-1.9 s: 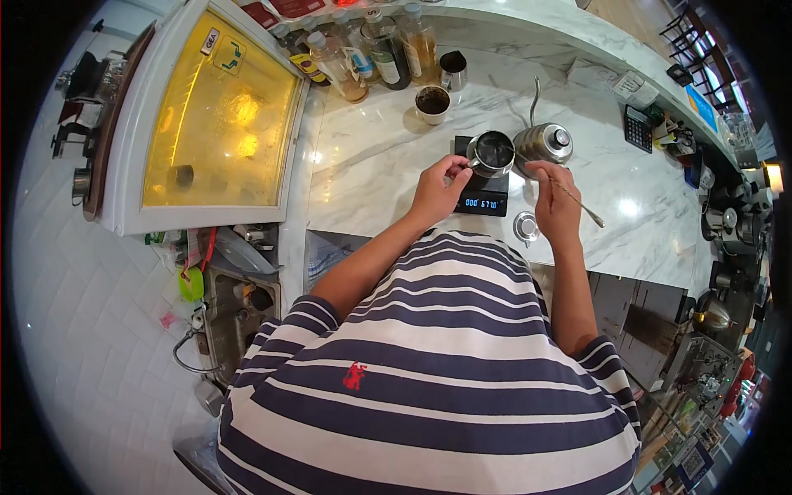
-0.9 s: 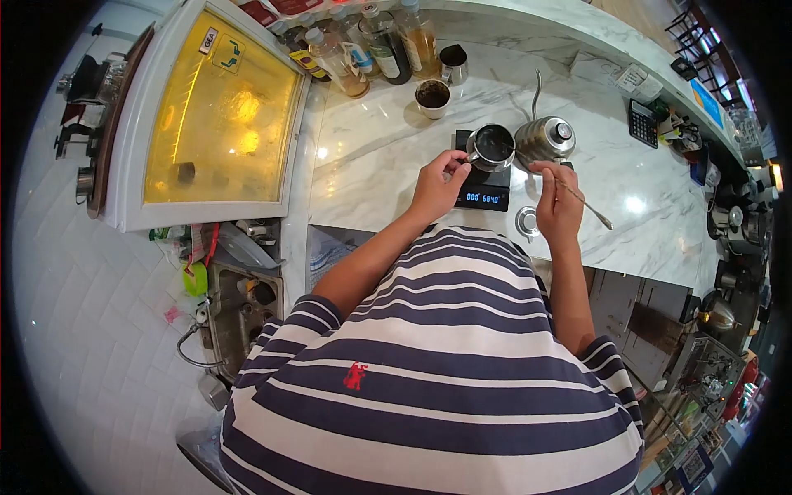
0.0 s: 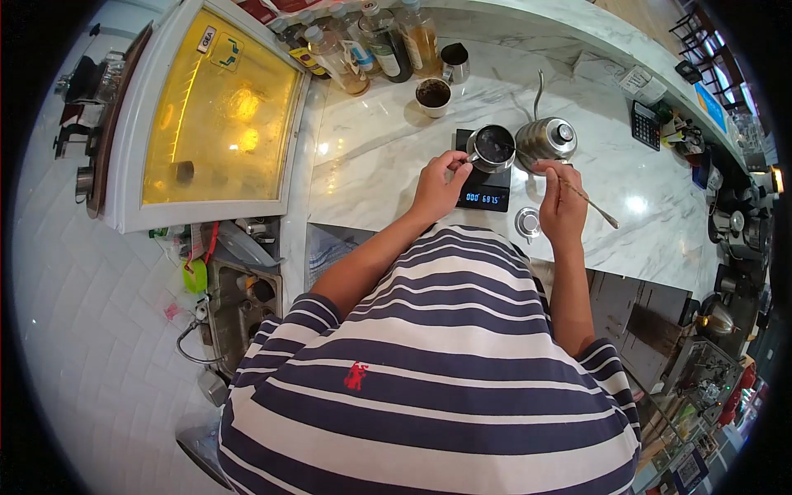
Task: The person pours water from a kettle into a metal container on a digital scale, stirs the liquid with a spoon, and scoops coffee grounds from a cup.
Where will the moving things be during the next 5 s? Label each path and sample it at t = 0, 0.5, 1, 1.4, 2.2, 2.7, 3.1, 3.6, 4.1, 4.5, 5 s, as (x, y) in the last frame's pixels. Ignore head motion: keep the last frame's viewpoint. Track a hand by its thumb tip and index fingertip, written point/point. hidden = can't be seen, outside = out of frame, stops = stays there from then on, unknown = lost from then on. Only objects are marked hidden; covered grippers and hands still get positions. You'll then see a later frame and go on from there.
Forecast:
long twisted metal bar spoon: (557, 177) (552, 178) (549, 179) (553, 179) (582, 172) (579, 166) (580, 141) (574, 116) (533, 151) (538, 195) (558, 215)
paper cup of coffee grounds: (433, 97) (433, 97) (433, 97) (433, 97) (433, 97) (433, 97) (431, 95) (427, 95) (414, 147) (418, 172) (440, 176)
left hand: (468, 168)/(465, 159) (465, 168)/(463, 158) (466, 169)/(465, 160) (466, 168)/(464, 159) (454, 172)/(452, 165) (433, 155)/(426, 146) (438, 117)/(403, 91) (445, 115)/(414, 90) (449, 164)/(400, 128) (459, 186)/(410, 138) (470, 186)/(431, 135)
right hand: (546, 170)/(540, 166) (540, 168)/(533, 166) (538, 169)/(529, 165) (541, 169)/(536, 166) (584, 169)/(570, 164) (595, 167)/(579, 161) (608, 146)/(586, 140) (602, 119)/(578, 113) (554, 149)/(527, 145) (547, 192)/(521, 186) (552, 205)/(528, 197)

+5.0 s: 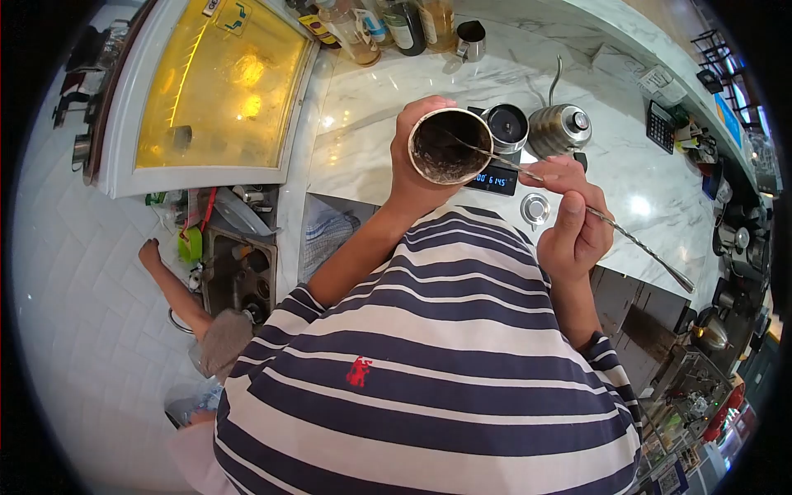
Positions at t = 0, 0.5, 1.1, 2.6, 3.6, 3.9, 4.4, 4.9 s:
long twisted metal bar spoon: (574, 200) (573, 202) (588, 199) (601, 150) (591, 147) (589, 146) (611, 153) (614, 159)
paper cup of coffee grounds: (450, 146) (461, 140) (495, 120) (444, 92) (461, 103) (463, 104) (467, 106) (492, 104)
left hand: (480, 163)/(442, 104) (489, 165)/(449, 101) (504, 159)/(474, 90) (459, 124)/(423, 83) (473, 133)/(443, 89) (473, 134)/(443, 90) (480, 140)/(451, 92) (499, 148)/(475, 85)
right hand: (569, 189)/(544, 177) (565, 188)/(543, 181) (581, 186)/(562, 179) (618, 151)/(598, 144) (596, 145)/(576, 136) (593, 145)/(574, 137) (625, 152)/(606, 144) (643, 169)/(617, 152)

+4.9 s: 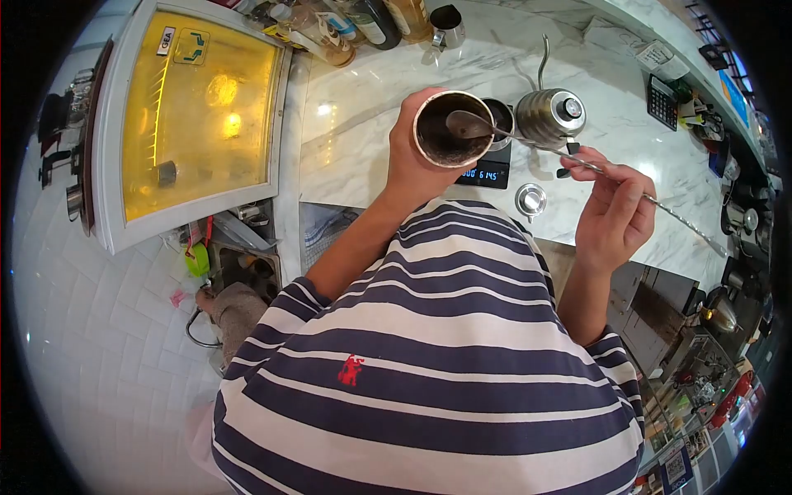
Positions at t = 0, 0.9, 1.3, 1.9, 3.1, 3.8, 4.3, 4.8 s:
long twisted metal bar spoon: (604, 172) (586, 202) (570, 222) (583, 212) (599, 161) (563, 152) (556, 153) (557, 156)
paper cup of coffee grounds: (453, 129) (456, 147) (460, 153) (463, 147) (401, 105) (414, 110) stops
left hand: (477, 156)/(443, 91) (486, 166)/(451, 101) (485, 168)/(451, 104) (486, 165)/(451, 102) (428, 116)/(395, 94) (436, 127)/(398, 100) (421, 141)/(393, 119) (420, 141)/(395, 120)
right hand: (638, 183)/(607, 163) (587, 202)/(558, 181) (555, 205)/(536, 198) (583, 210)/(548, 187) (617, 164)/(594, 153) (556, 143)/(539, 139) (549, 144)/(535, 139) (546, 145)/(535, 141)

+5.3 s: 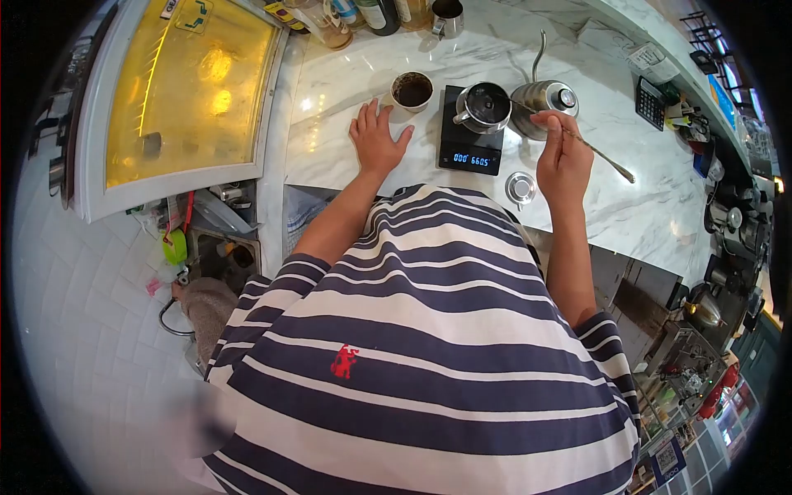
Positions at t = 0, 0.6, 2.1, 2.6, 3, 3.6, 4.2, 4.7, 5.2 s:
left hand: (411, 129)/(389, 107) (430, 90)/(415, 84) (463, 113)/(455, 102) (461, 111)/(456, 103) (457, 111)/(452, 109) (459, 109)/(454, 117) (458, 109)/(452, 116) (458, 109)/(455, 115) (454, 109)/(452, 110)

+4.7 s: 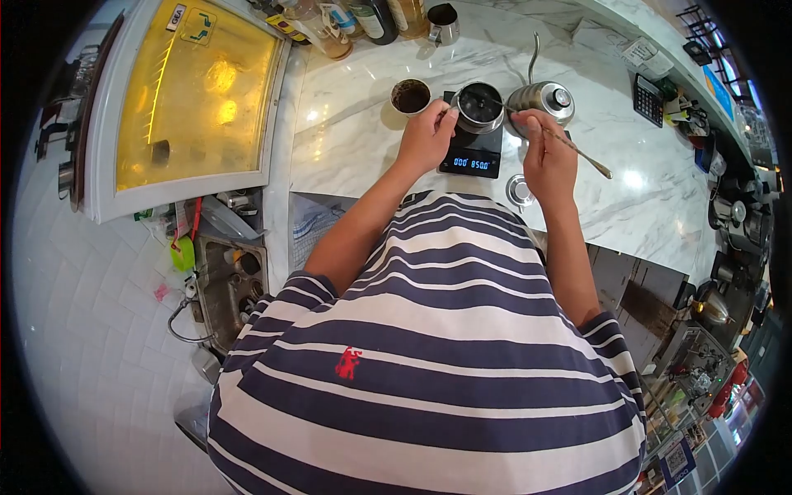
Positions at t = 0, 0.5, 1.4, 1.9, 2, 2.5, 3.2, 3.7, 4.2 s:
long twisted metal bar spoon: (543, 129) (542, 132) (540, 143) (534, 143) (531, 140) (529, 136) (516, 139) (520, 138) (514, 146)
left hand: (455, 113)/(452, 119) (451, 113)/(449, 114) (450, 112)/(448, 113) (451, 112)/(447, 110) (453, 113)/(448, 111) (447, 110)/(440, 104) (443, 128)/(437, 114) (435, 139)/(432, 119) (424, 137)/(424, 115)
right hand: (527, 119)/(518, 119) (535, 125)/(527, 122) (533, 133)/(527, 131) (524, 133)/(520, 131) (522, 130)/(518, 128) (519, 128)/(517, 125) (504, 129)/(503, 124) (508, 127)/(507, 122) (500, 132)/(497, 128)

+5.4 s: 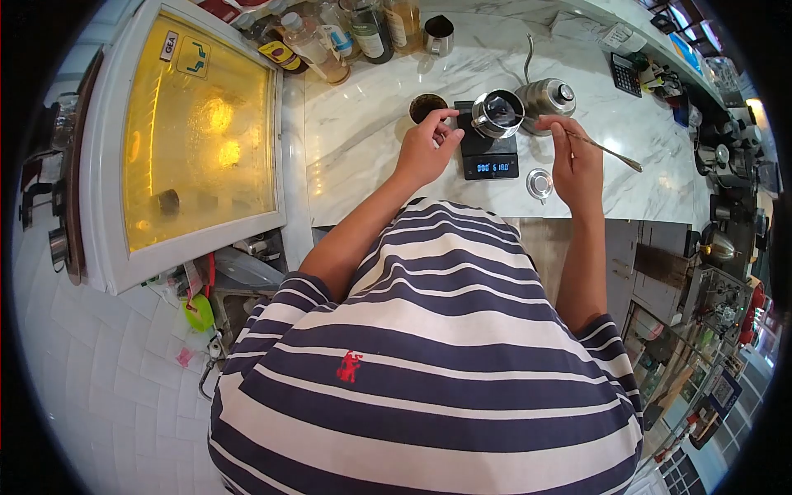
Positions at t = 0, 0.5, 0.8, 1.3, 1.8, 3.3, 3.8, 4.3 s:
long twisted metal bar spoon: (566, 132) (571, 129) (577, 136) (570, 118) (596, 130) (570, 110) (563, 127) (548, 116)
right hand: (554, 122)/(545, 123) (560, 120)/(548, 120) (569, 130)/(556, 132) (559, 110)/(544, 110) (595, 125)/(579, 121) (566, 101)/(550, 100) (558, 121)/(557, 123) (531, 111)/(534, 117)

